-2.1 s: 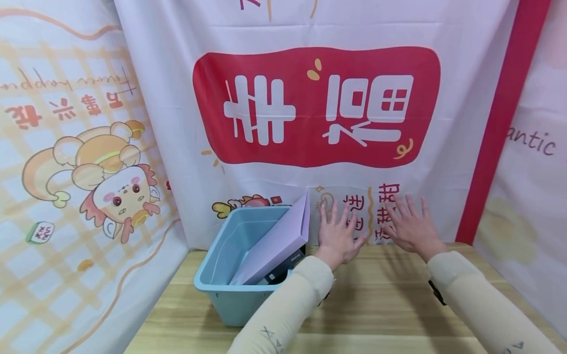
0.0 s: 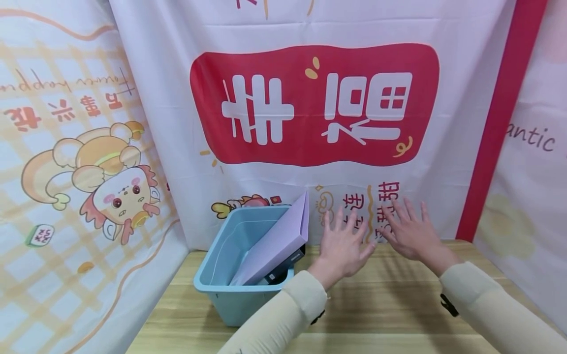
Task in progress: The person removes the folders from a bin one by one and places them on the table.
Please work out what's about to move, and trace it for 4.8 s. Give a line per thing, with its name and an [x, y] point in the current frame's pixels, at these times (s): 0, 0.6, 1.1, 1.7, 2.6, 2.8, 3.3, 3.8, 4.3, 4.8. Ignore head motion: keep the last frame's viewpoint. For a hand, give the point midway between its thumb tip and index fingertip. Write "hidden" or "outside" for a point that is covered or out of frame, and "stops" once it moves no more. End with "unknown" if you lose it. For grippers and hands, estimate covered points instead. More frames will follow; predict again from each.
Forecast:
left hand: [367, 231] [370, 235] [373, 241] [370, 243] [361, 251] [358, 253] [351, 261] [349, 269] [343, 274] [331, 275]
right hand: [376, 219] [374, 224] [374, 223] [375, 225] [376, 226] [375, 226] [372, 228] [368, 231] [364, 231] [358, 233]

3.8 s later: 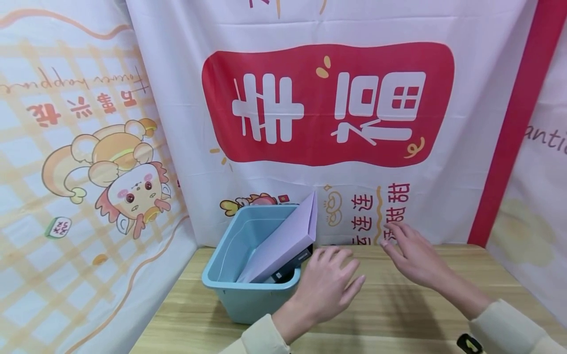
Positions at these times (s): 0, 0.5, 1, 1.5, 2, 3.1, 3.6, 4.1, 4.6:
left hand: [357, 270] [351, 275] [338, 275] [323, 275] [310, 275] [273, 286] [263, 284] [252, 286] [249, 285]
right hand: [377, 232] [372, 232] [366, 234] [364, 235] [356, 237] [339, 239] [329, 237] [321, 237] [316, 235]

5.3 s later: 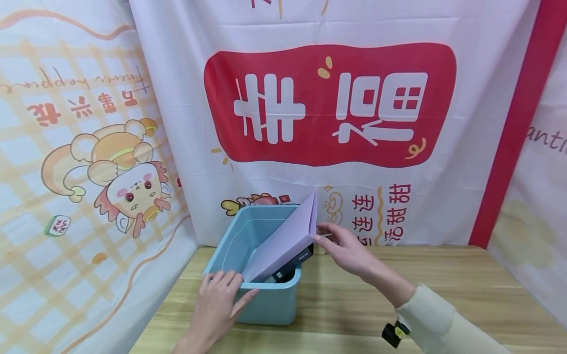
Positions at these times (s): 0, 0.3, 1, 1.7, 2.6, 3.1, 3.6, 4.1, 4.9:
right hand: [310, 231] [308, 228] [303, 217] [295, 216] [290, 213] [289, 209] [287, 209] [287, 212] [293, 215]

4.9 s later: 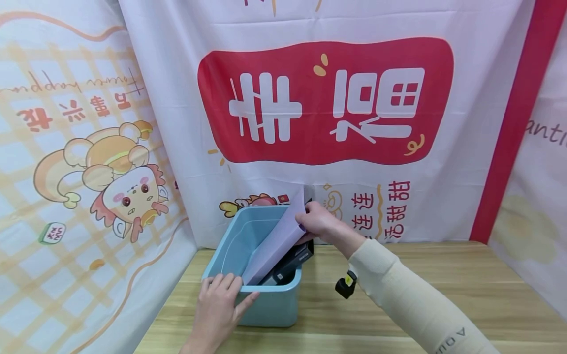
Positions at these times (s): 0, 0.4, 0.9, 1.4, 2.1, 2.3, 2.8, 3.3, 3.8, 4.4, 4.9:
lavender folder: [278, 237] [278, 236] [278, 236] [278, 234] [280, 230] [280, 230] [281, 228] [281, 227] [283, 224] [288, 223] [293, 220]
right hand: [291, 215] [291, 215] [292, 214] [294, 213] [303, 208] [305, 210] [309, 209] [313, 207] [316, 208] [323, 206] [330, 205]

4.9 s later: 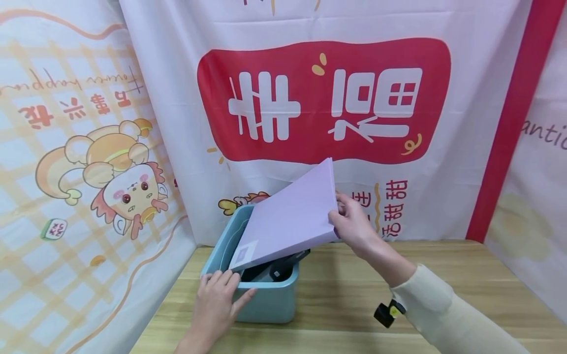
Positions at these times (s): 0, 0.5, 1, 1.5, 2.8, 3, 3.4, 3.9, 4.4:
lavender folder: [290, 217] [295, 215] [301, 215] [303, 216] [314, 221] [316, 222] [320, 222] [324, 222] [331, 222]
right hand: [327, 204] [334, 204] [341, 204] [345, 207] [362, 214] [365, 214] [370, 215] [376, 215] [383, 215]

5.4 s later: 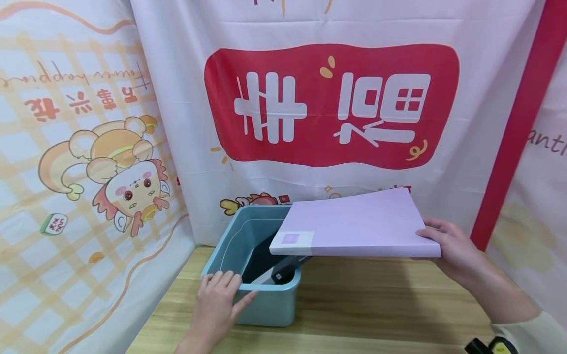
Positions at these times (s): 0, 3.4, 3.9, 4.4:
lavender folder: [354, 225] hidden hidden [398, 239]

